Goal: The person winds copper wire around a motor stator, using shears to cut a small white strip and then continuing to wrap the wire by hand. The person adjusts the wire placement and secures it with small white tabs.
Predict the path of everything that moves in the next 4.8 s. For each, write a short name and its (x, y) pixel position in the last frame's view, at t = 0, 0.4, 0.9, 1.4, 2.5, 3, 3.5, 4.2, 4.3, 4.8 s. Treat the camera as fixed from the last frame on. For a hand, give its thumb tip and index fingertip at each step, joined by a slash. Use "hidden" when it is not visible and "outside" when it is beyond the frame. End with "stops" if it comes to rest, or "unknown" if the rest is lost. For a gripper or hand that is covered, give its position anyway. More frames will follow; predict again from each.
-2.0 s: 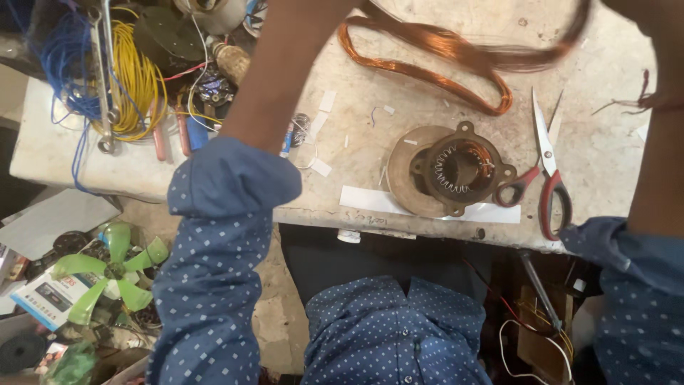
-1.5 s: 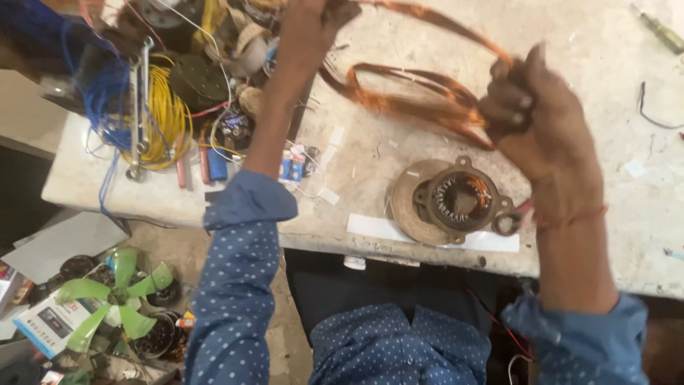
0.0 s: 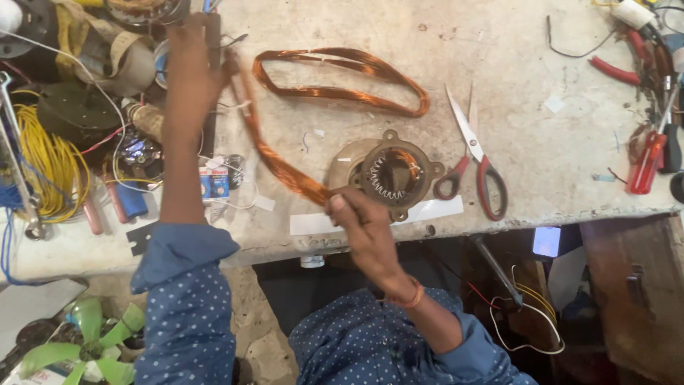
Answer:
copper wire coil: (267, 150) (327, 130) (319, 138) (308, 150) (304, 133) (303, 133) (305, 136) (324, 173) (326, 174) (333, 158)
left hand: (236, 58)/(207, 9) (301, 110)/(305, 62) (314, 124)/(315, 105) (304, 122)/(305, 120) (445, 361)/(490, 344) unknown
right hand: (335, 200)/(328, 211) (380, 167)/(369, 189) (382, 180)/(373, 195) (355, 195)/(349, 183) (356, 177)/(351, 177) (356, 177)/(351, 176) (357, 179)/(353, 178) (420, 187)/(401, 184) (436, 184)/(410, 178) (499, 187)/(429, 177)

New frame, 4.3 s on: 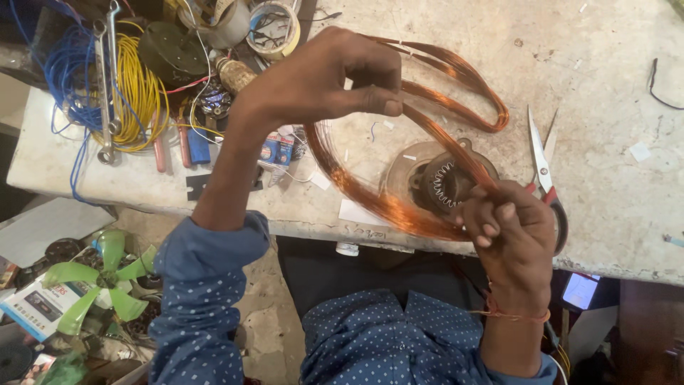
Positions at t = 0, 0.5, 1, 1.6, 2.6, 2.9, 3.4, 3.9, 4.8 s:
copper wire coil: (398, 166) (407, 152) (352, 160) (382, 168) (434, 154) (424, 172) (395, 221) (386, 232) (379, 230)
left hand: (397, 115)/(381, 104) (371, 59)/(353, 50) outside/(347, 17) (376, 26)/(356, 3) (415, 239)/(431, 226) (382, 165)/(399, 176) (372, 139)/(376, 152) (383, 135)/(382, 152) (416, 130)/(382, 147)
right hand: (508, 203)/(478, 190) (579, 221)/(500, 194) (376, 351)/(380, 277) (479, 268)/(445, 241) (532, 227)/(498, 194) (508, 249)/(479, 212) (497, 329)/(467, 312) (457, 344)/(445, 323) (384, 359)/(386, 330)

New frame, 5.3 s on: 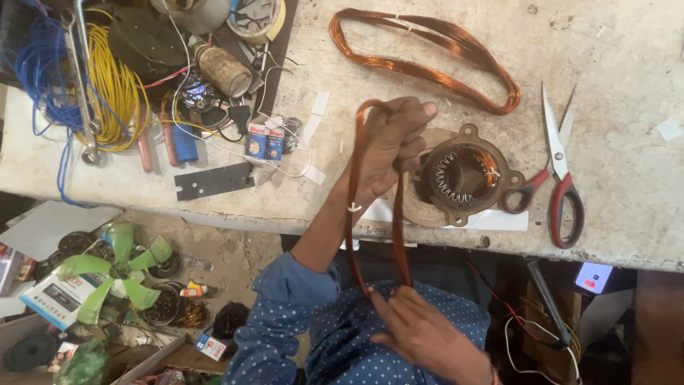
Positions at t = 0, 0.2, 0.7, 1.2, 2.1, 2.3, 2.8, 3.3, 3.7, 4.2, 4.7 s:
copper wire coil: (376, 214) (373, 224) (374, 227) (373, 232) (371, 193) (370, 178) (383, 176) (390, 197) (389, 197) (387, 203) (384, 195)
left hand: (431, 110)/(397, 129) (450, 118)/(413, 131) (458, 124)/(439, 133) (457, 123)/(439, 133) (275, 104)/(276, 131) (289, 65)/(280, 90) (327, 68)/(325, 94) (413, 168)/(408, 132) (453, 171)/(452, 154) (443, 140)/(446, 121) (451, 212)/(461, 199)
right hand: (372, 336)/(374, 290) (413, 311)/(414, 252) (410, 210)/(402, 196) (438, 197)/(425, 217) (486, 211)/(472, 235) (476, 221)/(460, 243) (472, 226)/(455, 247) (466, 228)/(450, 247) (468, 233)/(452, 253) (469, 237)/(454, 256) (480, 225)/(467, 241)

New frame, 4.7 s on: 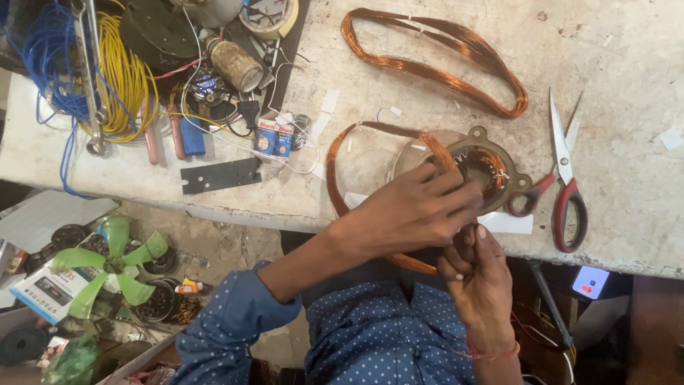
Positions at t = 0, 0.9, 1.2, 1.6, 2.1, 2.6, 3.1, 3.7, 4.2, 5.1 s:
left hand: (458, 213)/(468, 201) (444, 195)/(459, 184) (444, 198)/(458, 183) (447, 209)/(473, 183) (436, 190)/(465, 172) (436, 185)/(439, 179) (425, 180)/(435, 173) (442, 195)/(462, 169) (440, 187)/(459, 171) (437, 174)/(455, 157)
right hand: (485, 228)/(471, 243) (475, 230)/(465, 222) (463, 212)/(470, 194) (463, 207)/(461, 195) (464, 207)/(464, 192) (465, 212)/(462, 199) (462, 200)/(459, 196) (474, 196)/(473, 189) stops

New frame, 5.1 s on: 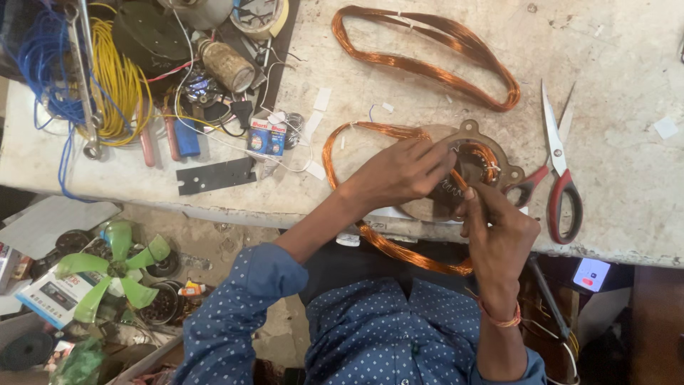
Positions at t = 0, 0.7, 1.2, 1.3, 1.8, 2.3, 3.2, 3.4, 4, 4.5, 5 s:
copper wire coil: (395, 197) (397, 192) (396, 192) (395, 193) (383, 194) (376, 191) (384, 188) (387, 188) (390, 188) stops
round metal motor stator: (470, 168) (470, 168) (468, 170) (468, 169) (467, 172) (466, 174) (481, 171) (482, 171) (492, 169) (489, 169) (496, 166)
left hand: (431, 169)/(449, 151) (443, 174)/(445, 163) (444, 170)/(444, 160) (440, 171)/(442, 159) (426, 169)/(431, 157) (434, 171)/(435, 158) (437, 157)/(452, 142) (438, 156)/(453, 140) (454, 162)/(462, 141) (454, 156)/(466, 137) (447, 151)/(463, 130)
right hand: (470, 190)/(467, 184) (515, 203)/(521, 193) (490, 202)/(496, 185) (488, 196)/(496, 185) (495, 191)/(509, 177) (496, 201)/(504, 193) (527, 181)/(513, 174) (517, 180)/(504, 176) (537, 178)/(514, 175) (539, 178)/(511, 174) (539, 174)/(519, 175)

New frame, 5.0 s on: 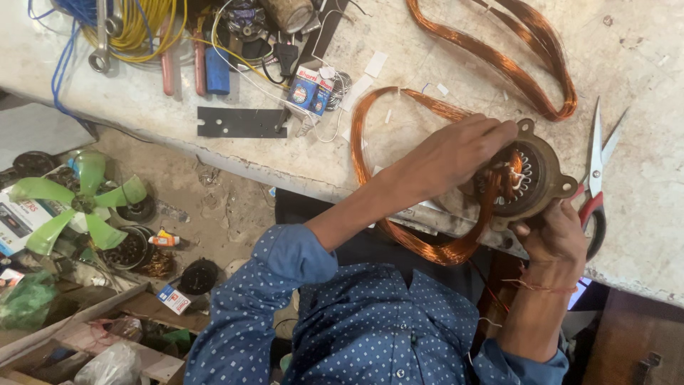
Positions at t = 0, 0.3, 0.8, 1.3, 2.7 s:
copper wire coil: (421, 176) (421, 176) (416, 175) (414, 169) (422, 157)
round metal motor stator: (520, 174) (523, 174) (526, 177) (524, 174) (536, 175)
left hand: (483, 149)/(509, 131) (486, 152)/(512, 131) (476, 158)/(499, 141) (474, 161)/(479, 153) (459, 174)/(487, 151)
right hand: (560, 191)/(537, 188) (559, 195)/(535, 183) (571, 190)/(547, 177) (561, 175)/(545, 176) (532, 189)/(538, 190)

